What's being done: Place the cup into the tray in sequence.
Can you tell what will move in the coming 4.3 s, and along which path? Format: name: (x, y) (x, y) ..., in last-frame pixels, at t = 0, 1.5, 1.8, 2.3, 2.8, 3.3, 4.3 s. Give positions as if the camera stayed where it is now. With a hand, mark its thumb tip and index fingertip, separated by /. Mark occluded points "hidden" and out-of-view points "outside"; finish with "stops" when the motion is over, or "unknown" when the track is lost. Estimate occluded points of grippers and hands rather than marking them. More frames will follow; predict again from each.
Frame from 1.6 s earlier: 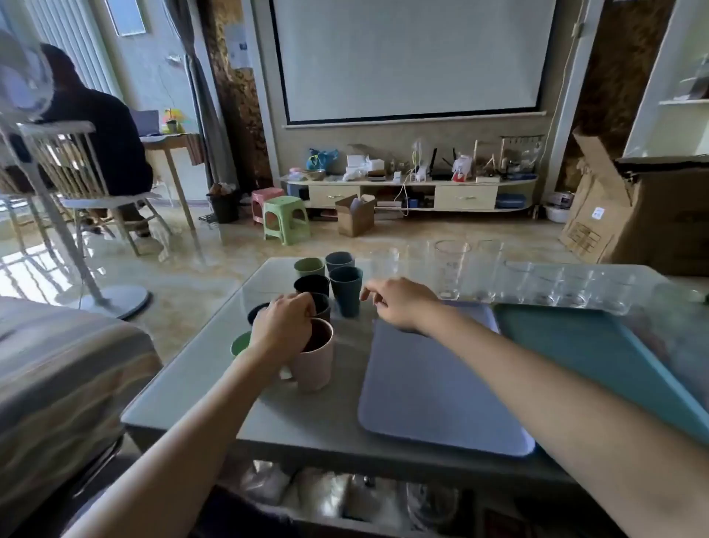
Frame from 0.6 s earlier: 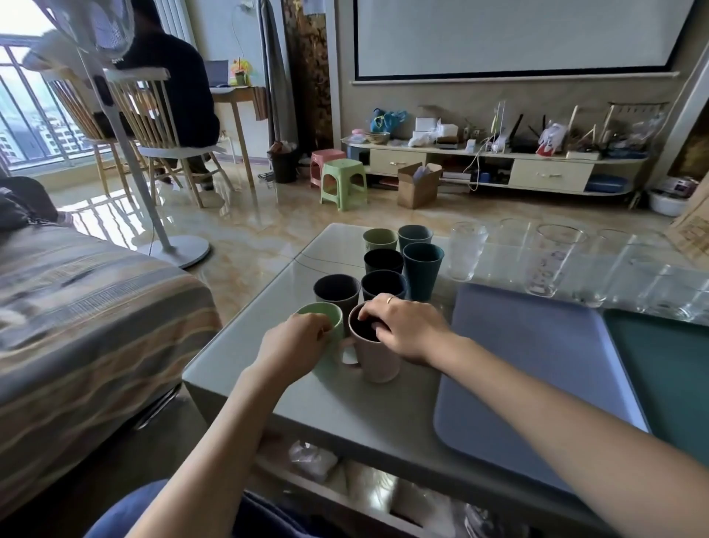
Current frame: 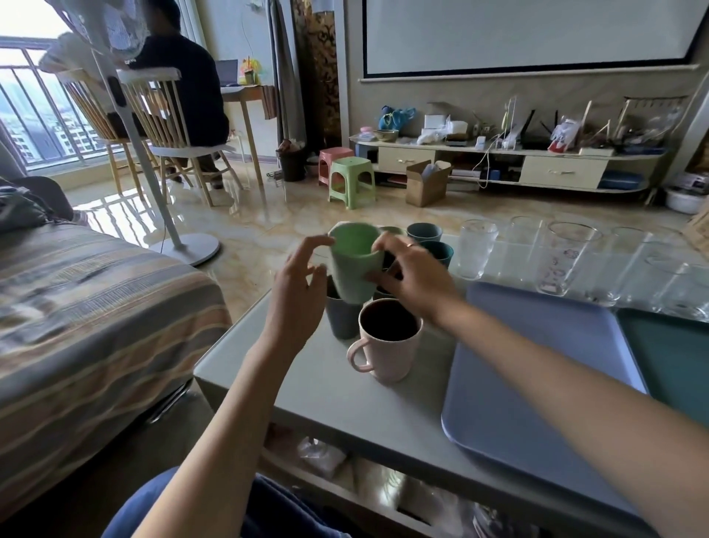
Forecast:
mint green cup: (356, 262) (505, 265) stops
gray ribbed cup: (342, 316) (435, 240) (489, 270) (509, 306) (506, 296) stops
dark blue cup: (405, 288) (405, 288) (405, 288) (417, 287) (423, 278) (500, 287) (497, 349)
left hand: (319, 270)/(334, 245) (425, 237)/(422, 237) (438, 241)/(435, 226) (424, 287)/(416, 294) (414, 262)/(419, 263) (506, 291)/(515, 280) (354, 309)/(356, 308)
right hand: (366, 271)/(372, 253) (422, 287)/(447, 219) (468, 282)/(497, 247) (488, 319)/(521, 288) (493, 338)/(552, 288) (469, 314)/(493, 277) (493, 319)/(532, 275)

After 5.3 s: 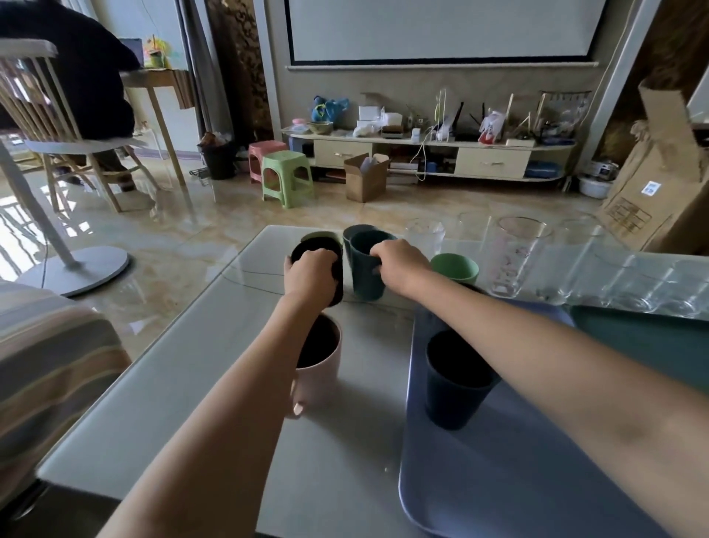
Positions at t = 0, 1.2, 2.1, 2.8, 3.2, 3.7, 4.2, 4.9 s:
teal ribbed cup: (369, 265) (474, 488) (462, 462) stops
black cup: (321, 266) (377, 321) (517, 275) (517, 292) (524, 284) stops
light blue-gray cup: (354, 235) (354, 235) (354, 235) (354, 235) (354, 235) (361, 251) (350, 245) (651, 299)
olive green cup: (319, 236) (319, 236) (319, 236) (345, 265) (369, 256) (285, 260) (273, 261) (632, 273)
left hand: (328, 272)/(334, 271) (385, 333)/(377, 328) (324, 265)/(332, 244) (318, 260)/(323, 265) (339, 247)/(340, 254) (280, 269)/(280, 274) (286, 279)/(284, 279) (446, 251)/(436, 255)
right hand: (384, 263)/(378, 268) (494, 489)/(471, 419) (496, 294)/(527, 260) (493, 318)/(547, 264) (482, 282)/(520, 215) (374, 253)/(368, 225) (368, 237)/(366, 239) (619, 291)/(603, 282)

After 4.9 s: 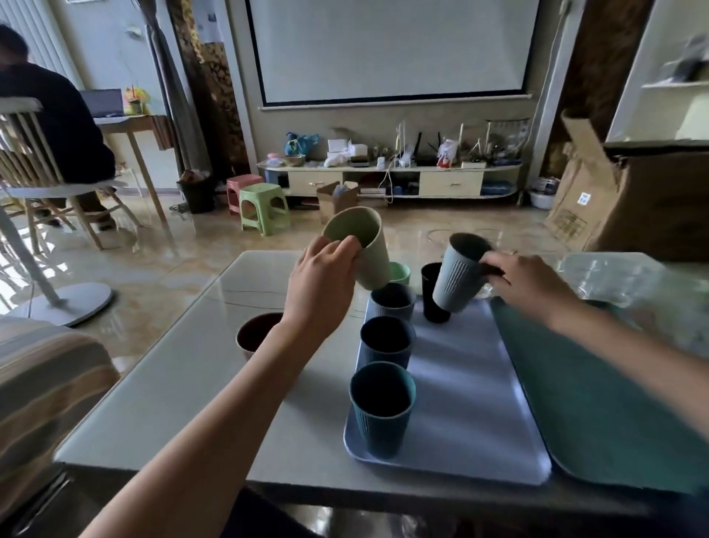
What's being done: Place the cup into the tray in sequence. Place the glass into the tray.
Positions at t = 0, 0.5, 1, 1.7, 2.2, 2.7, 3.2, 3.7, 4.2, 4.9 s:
light blue-gray cup: (462, 272) (443, 319) (445, 304) stops
olive green cup: (362, 246) (394, 260) (462, 308) (446, 352) (443, 346) stops
pink mug: (259, 336) (259, 336) (259, 336) (271, 350) (319, 270) (432, 297) (476, 371) (458, 412) stops
left hand: (355, 254)/(351, 258) (389, 266)/(383, 267) (430, 313)/(436, 257) (270, 367)/(274, 355) (316, 277)/(310, 285) (426, 300)/(412, 314) (419, 292)/(422, 278) (370, 360)/(358, 362) (330, 353)/(317, 373) (354, 344)/(346, 326)
right hand: (488, 276)/(479, 271) (461, 326)/(447, 300) (444, 339)/(458, 293) (433, 387)/(446, 347) (487, 364)/(484, 321) (425, 355)/(449, 257) (475, 406)/(487, 327) (457, 453)/(475, 379) (541, 388)/(509, 372) (483, 252)/(481, 234)

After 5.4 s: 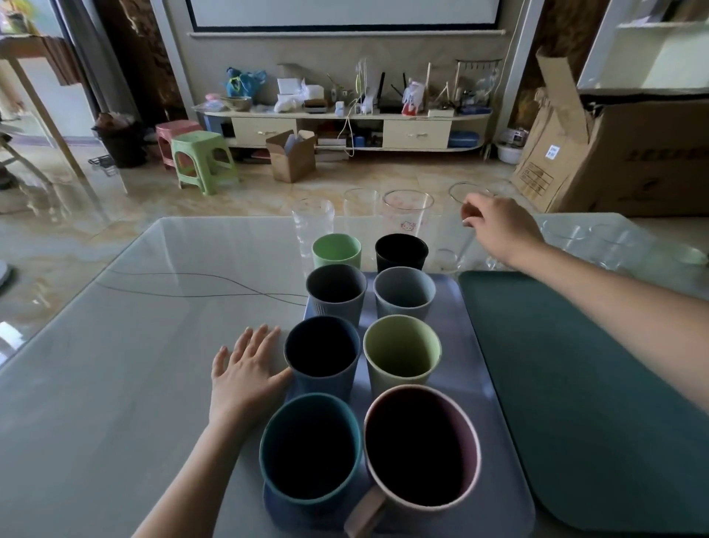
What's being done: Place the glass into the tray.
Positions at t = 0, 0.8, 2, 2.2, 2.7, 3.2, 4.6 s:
tall clear glass: (460, 227) (447, 256) (453, 252) stops
patterned glass with pink rim: (407, 215) (407, 215) (416, 160) (438, 135) (485, 236) (465, 294) hidden
left hand: (293, 359)/(277, 320) (295, 354)/(276, 319) (294, 353)/(278, 322) (297, 353)/(278, 323) (297, 383)/(274, 336) (294, 373)/(276, 337) (293, 378)/(280, 342)
right hand: (468, 217)/(470, 216) (458, 245)/(451, 233) (426, 151)/(428, 160) (449, 127)/(450, 120) (513, 231)/(511, 238) (484, 294)/(488, 300) (359, 219)/(362, 211)

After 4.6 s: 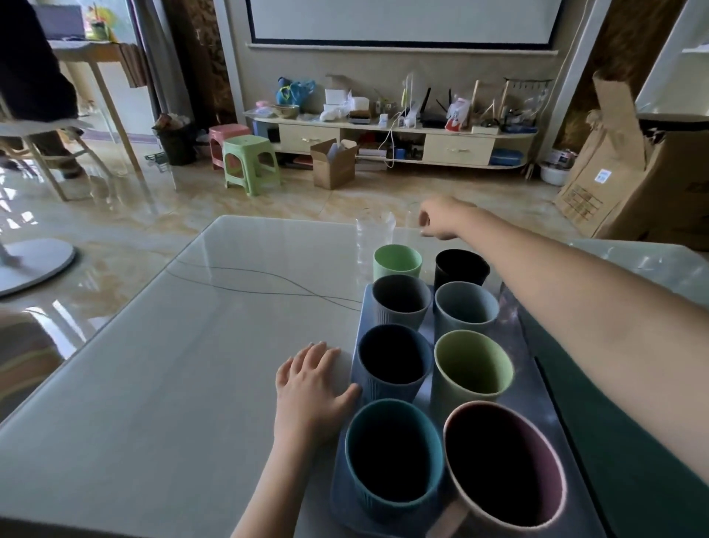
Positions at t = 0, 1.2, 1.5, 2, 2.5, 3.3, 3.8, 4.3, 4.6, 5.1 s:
slim clear glass: (419, 230) outside outside (627, 458) (671, 459) stops
frosted textured glass: (374, 242) (374, 242) (374, 242) (374, 242) (374, 242) (373, 242) (367, 208) (479, 167) (701, 357) (642, 485)
left hand: (358, 380)/(341, 345) (349, 415)/(339, 375) (344, 412)/(341, 378) (345, 411)/(341, 379) (349, 416)/(342, 380) (356, 377)/(344, 343) (351, 379)/(347, 350) (356, 393)/(342, 352) (351, 429)/(351, 387) (343, 429)/(351, 394)
right hand: (423, 232)/(424, 225) (692, 304)/(685, 314) (646, 357)/(645, 371) (594, 377)/(590, 389) (637, 357)/(570, 311) (363, 233)/(371, 218) (374, 200)/(368, 205) (531, 159)/(530, 162) outside outside

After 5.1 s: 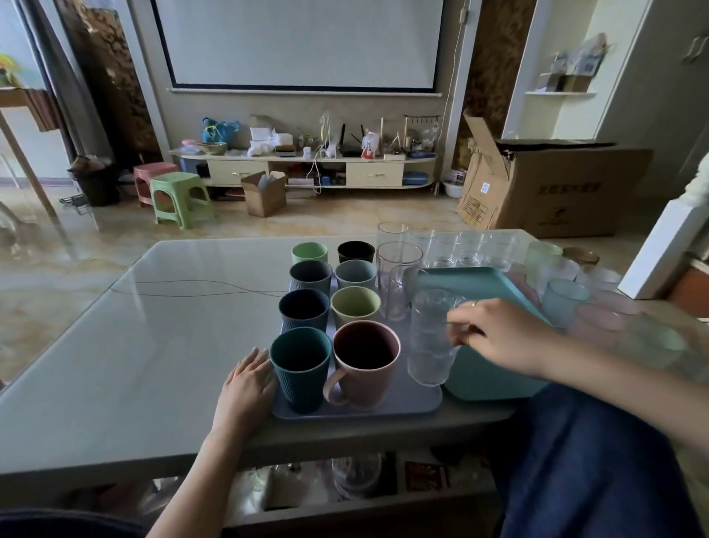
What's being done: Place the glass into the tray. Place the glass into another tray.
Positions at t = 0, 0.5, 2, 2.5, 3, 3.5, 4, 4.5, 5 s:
frosted textured glass: (434, 337) (421, 356) (334, 302) stops
lavender tray: (357, 335) (357, 335) (331, 327) (285, 303) (280, 297) (286, 304) stops
dark green tray: (487, 327) (487, 327) (487, 327) (487, 327) (487, 327) (487, 327) (490, 333) (460, 339) (464, 338)
left hand: (276, 368)/(282, 347) (276, 367)/(280, 349) (255, 359)/(263, 347) (211, 339)/(218, 324) (206, 352)/(204, 338) (328, 380)/(318, 394) (426, 323)/(414, 298) (392, 321)/(392, 302) (393, 321)/(393, 299)
right hand: (460, 334)/(456, 345) (439, 354)/(439, 355) (407, 376)/(409, 393) (356, 349)/(353, 355) (352, 343)/(350, 359) (490, 332)/(483, 334) (493, 373)/(477, 344) (450, 298)/(444, 301) (426, 240)/(428, 245)

